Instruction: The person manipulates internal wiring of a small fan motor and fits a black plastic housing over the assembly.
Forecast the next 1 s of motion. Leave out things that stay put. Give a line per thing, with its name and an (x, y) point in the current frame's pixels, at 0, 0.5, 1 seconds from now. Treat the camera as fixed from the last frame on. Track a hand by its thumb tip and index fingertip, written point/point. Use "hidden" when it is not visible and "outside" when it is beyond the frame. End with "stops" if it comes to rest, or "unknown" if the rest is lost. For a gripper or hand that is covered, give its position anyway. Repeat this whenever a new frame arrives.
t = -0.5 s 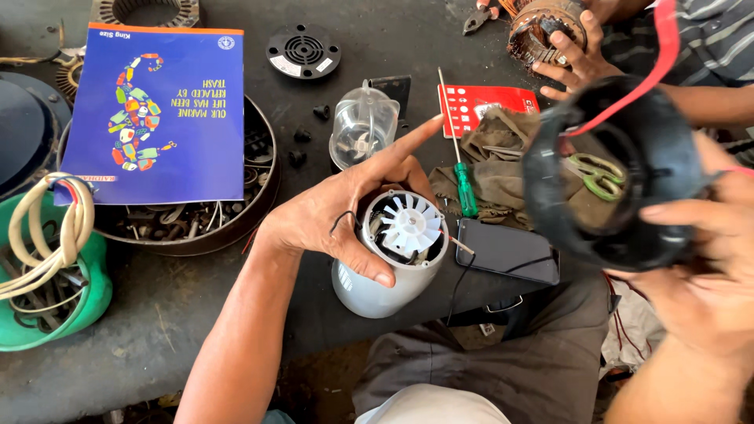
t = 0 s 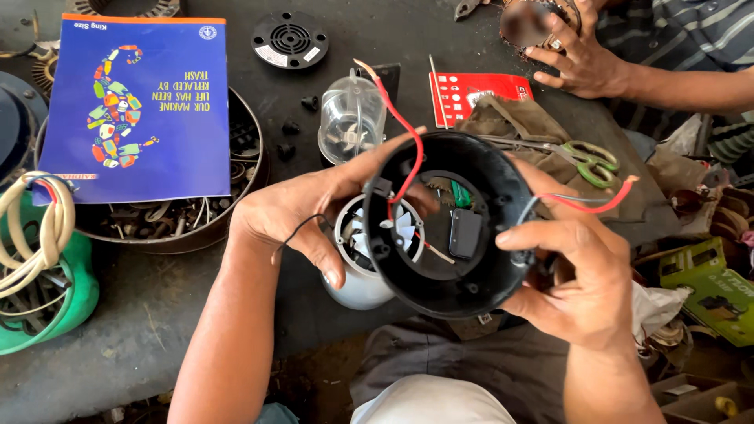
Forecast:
black round plastic housing with red wires: (450, 224) (428, 222) (422, 229)
left hand: (333, 298)/(420, 138) (325, 285)/(409, 116) (329, 293)/(409, 122)
right hand: (487, 294)/(513, 238) (464, 293)/(536, 212) (463, 303)/(541, 181)

